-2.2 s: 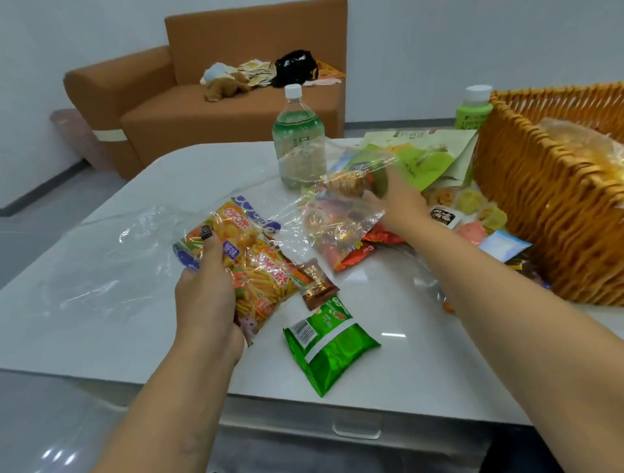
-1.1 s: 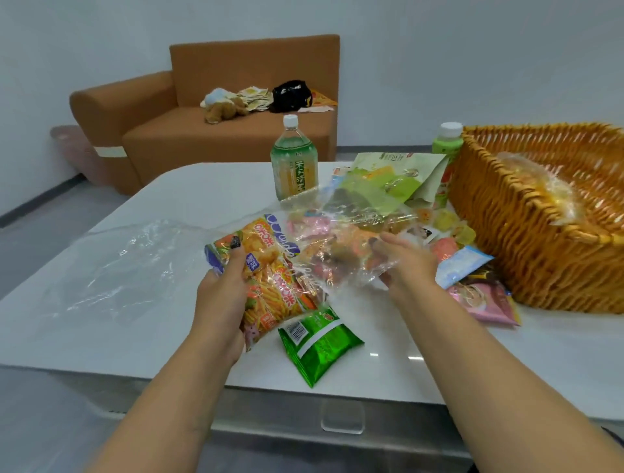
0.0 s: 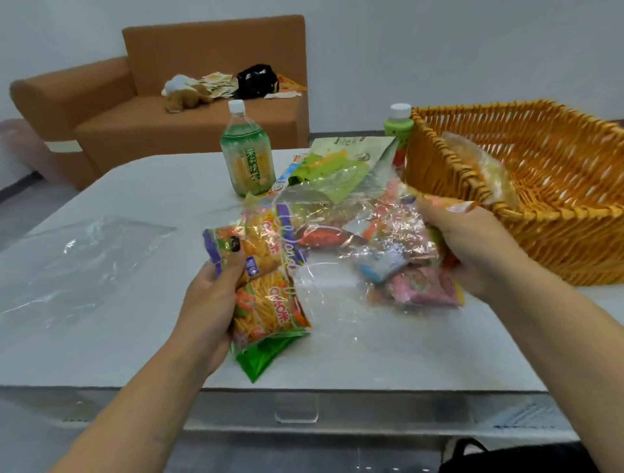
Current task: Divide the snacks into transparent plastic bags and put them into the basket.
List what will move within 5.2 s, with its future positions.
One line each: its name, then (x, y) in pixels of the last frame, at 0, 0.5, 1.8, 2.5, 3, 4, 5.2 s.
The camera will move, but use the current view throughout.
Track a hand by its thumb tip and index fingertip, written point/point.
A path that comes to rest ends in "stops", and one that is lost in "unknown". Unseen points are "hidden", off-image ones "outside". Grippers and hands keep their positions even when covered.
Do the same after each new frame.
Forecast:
clear plastic bag of snack packets: (307, 258) (282, 256) (268, 258) (305, 273) (334, 309) (211, 278) (184, 266)
orange snack packet: (424, 226) (393, 250) (391, 239) (366, 259) (294, 299) (174, 278) (149, 270)
green snack packet: (263, 351) (263, 351) (263, 351) (263, 351) (263, 351) (263, 351) (255, 366)
pink snack packet: (424, 287) (424, 287) (424, 287) (424, 287) (424, 287) (410, 286) (329, 295)
left hand: (244, 243)/(256, 244) (217, 242)/(230, 246) (197, 239)/(212, 249) (238, 254)/(255, 261) (282, 267)/(297, 269) (171, 259)/(194, 263) (143, 253)/(163, 263)
right hand: (404, 210)/(403, 214) (395, 251)/(378, 238) (386, 240)/(387, 233) (372, 266)/(360, 252) (310, 318)/(303, 302) (411, 307)/(407, 265) (258, 400)/(235, 352)

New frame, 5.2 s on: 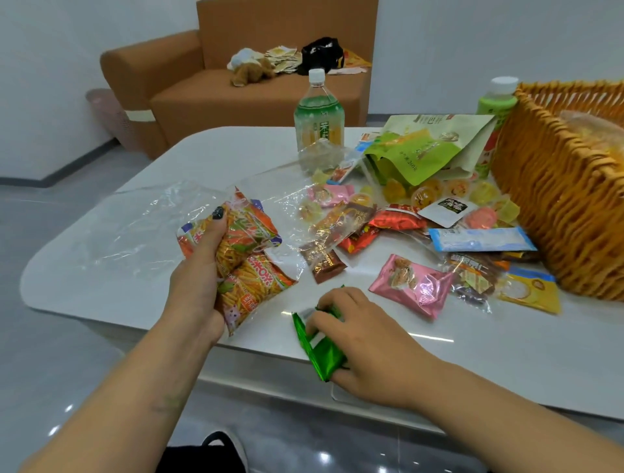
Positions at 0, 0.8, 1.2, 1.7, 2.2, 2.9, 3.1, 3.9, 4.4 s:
clear plastic bag of snack packets: (263, 234) (370, 262) (386, 292) (386, 290) (353, 249) (303, 220) (289, 225) (301, 223) (365, 260)
orange snack packet: (232, 234) (317, 253) (328, 276) (335, 273) (299, 255) (258, 223) (244, 227) (248, 220) (315, 250)
green snack packet: (322, 341) (509, 231) (475, 268) (427, 321) (401, 266) (330, 236) (315, 236) (299, 245) (386, 314)
red snack packet: (398, 218) (398, 218) (398, 218) (398, 218) (398, 218) (398, 218) (379, 212) (428, 201) (423, 267)
left hand: (231, 216)/(242, 229) (318, 237)/(319, 238) (350, 267)/(334, 254) (356, 258)/(344, 252) (292, 240)/(317, 237) (256, 206)/(265, 210) (242, 211)/(251, 215) (244, 202)/(252, 207) (324, 236)/(312, 233)
right hand: (325, 375)/(306, 325) (478, 223)/(458, 216) unknown

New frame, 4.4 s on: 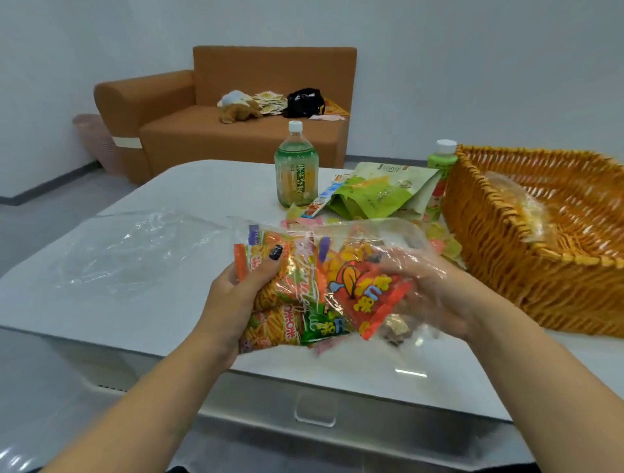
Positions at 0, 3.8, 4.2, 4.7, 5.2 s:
clear plastic bag of snack packets: (322, 283) (323, 320) (255, 251) (266, 231) (250, 275)
orange snack packet: (280, 273) (278, 318) (219, 282) (243, 282) (240, 320)
green snack packet: (324, 320) (347, 352) (287, 266) (312, 236) (283, 257)
red snack packet: (363, 288) (341, 294) (259, 227) (260, 214) (225, 269)
left hand: (287, 261)/(280, 259) (291, 334)/(305, 306) (223, 270)/(234, 249) (198, 271)/(198, 242) (244, 305)/(246, 259)
right hand: (364, 264)/(357, 260) (346, 275)/(346, 290) (325, 217)/(323, 232) (279, 275)/(278, 245) (260, 271)/(261, 250)

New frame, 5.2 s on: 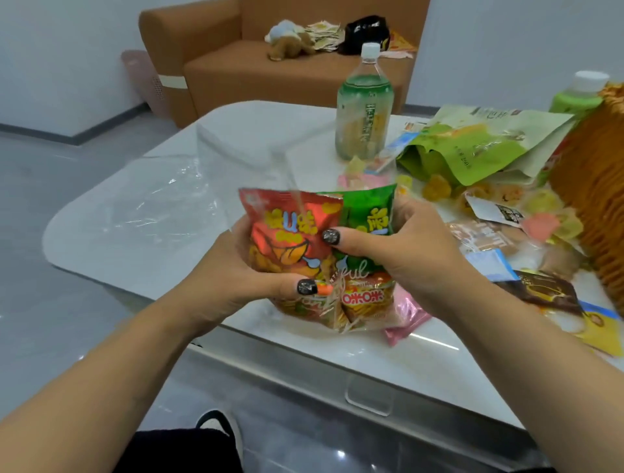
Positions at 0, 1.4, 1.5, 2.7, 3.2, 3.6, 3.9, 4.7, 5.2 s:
clear plastic bag of snack packets: (320, 244) (384, 257) (406, 263) (460, 313) (461, 312) (471, 318) (471, 299) (507, 281) (395, 231)
orange snack packet: (304, 300) (354, 324) (376, 335) (424, 371) (426, 380) (438, 384) (430, 373) (454, 329) hidden
green snack packet: (366, 224) (439, 257) (466, 266) (529, 311) (538, 335) (544, 339) (553, 337) (536, 326) (384, 254)
red snack packet: (290, 234) (360, 244) (383, 252) (431, 289) (406, 272) (422, 275) (417, 264) (464, 240) (474, 248)
red snack packet: hidden (506, 173) (537, 174) (534, 211) (524, 254) (519, 282) (515, 300) (580, 255) (416, 189)
left hand: (315, 286)/(310, 220) (379, 305)/(361, 234) (392, 308)/(384, 240) (459, 358)/(421, 240) (442, 351)/(434, 249) (458, 350)/(437, 251) (463, 343)/(434, 241) (430, 300)/(425, 220) (407, 269)/(403, 188)
right hand: (334, 240)/(336, 211) (498, 147)/(493, 156) (525, 164)/(534, 156) (495, 150)/(469, 149) unknown

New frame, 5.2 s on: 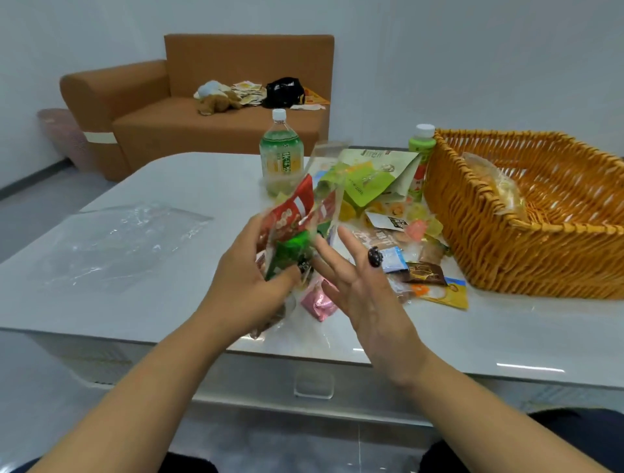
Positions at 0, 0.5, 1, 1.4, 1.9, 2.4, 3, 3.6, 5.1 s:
clear plastic bag of snack packets: (294, 239) (324, 279) (339, 270) (342, 273) (330, 280) (333, 285) (335, 296) (330, 303) (339, 301)
green snack packet: (290, 256) (306, 269) (322, 263) (317, 269) (304, 271) (314, 271) (314, 279) (312, 281) (331, 287)
red snack packet: (347, 244) (353, 248) (363, 248) (367, 256) (357, 258) (363, 261) (366, 272) (359, 275) (374, 287)
red snack packet: (290, 210) (301, 216) (323, 220) (326, 225) (316, 227) (318, 237) (319, 246) (325, 248) (340, 248)
left hand: (308, 264)/(294, 211) (307, 283)/(313, 242) (310, 239)/(309, 209) (286, 231)/(307, 204) (270, 231)/(284, 226) (264, 246)/(270, 244) (291, 261)/(284, 233) (292, 264)/(295, 234) (318, 252)/(301, 262)
right hand: (355, 266)/(329, 226) (383, 243)/(382, 214) (379, 222)/(379, 221) (401, 221)/(387, 205) (409, 211)/(384, 213) (400, 229)/(387, 214) (401, 264)/(390, 240) (388, 269)/(384, 254) (372, 225)/(389, 258)

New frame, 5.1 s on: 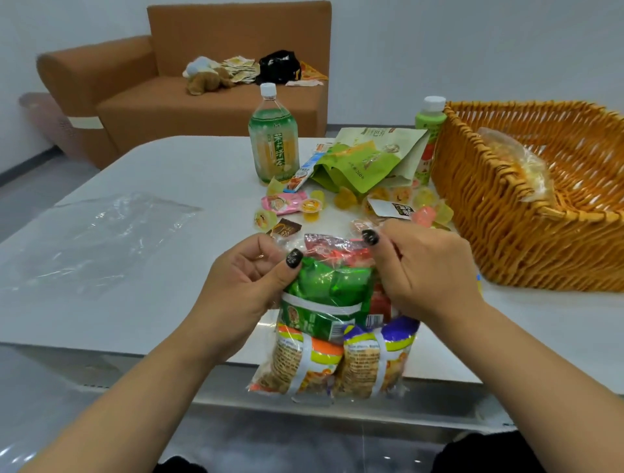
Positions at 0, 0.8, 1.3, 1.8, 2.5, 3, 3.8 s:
clear plastic bag of snack packets: (336, 314) (325, 278) (334, 287) (349, 329) outside outside (546, 179)
green snack packet: (327, 297) (309, 260) (316, 271) (337, 310) outside outside hidden
red snack packet: (378, 297) (370, 258) (391, 285) (415, 358) outside outside (559, 204)
red snack packet: (336, 250) (321, 212) (347, 234) (378, 277) outside outside hidden
clear plastic bag of yellow snacks: (520, 164) (520, 164) (520, 164) (520, 164) (536, 167) (549, 169) (540, 175)
left hand: (309, 258)/(290, 268) (278, 208)/(304, 216) (291, 212)/(302, 226) (329, 243)/(338, 256) (511, 89)/(469, 36) (595, 193)/(539, 144) (565, 184)/(543, 149)
right hand: (376, 222)/(395, 258) (393, 188)/(399, 249) (391, 229)/(377, 225) (372, 349)/(362, 309) outside outside (521, 153)/(546, 163)

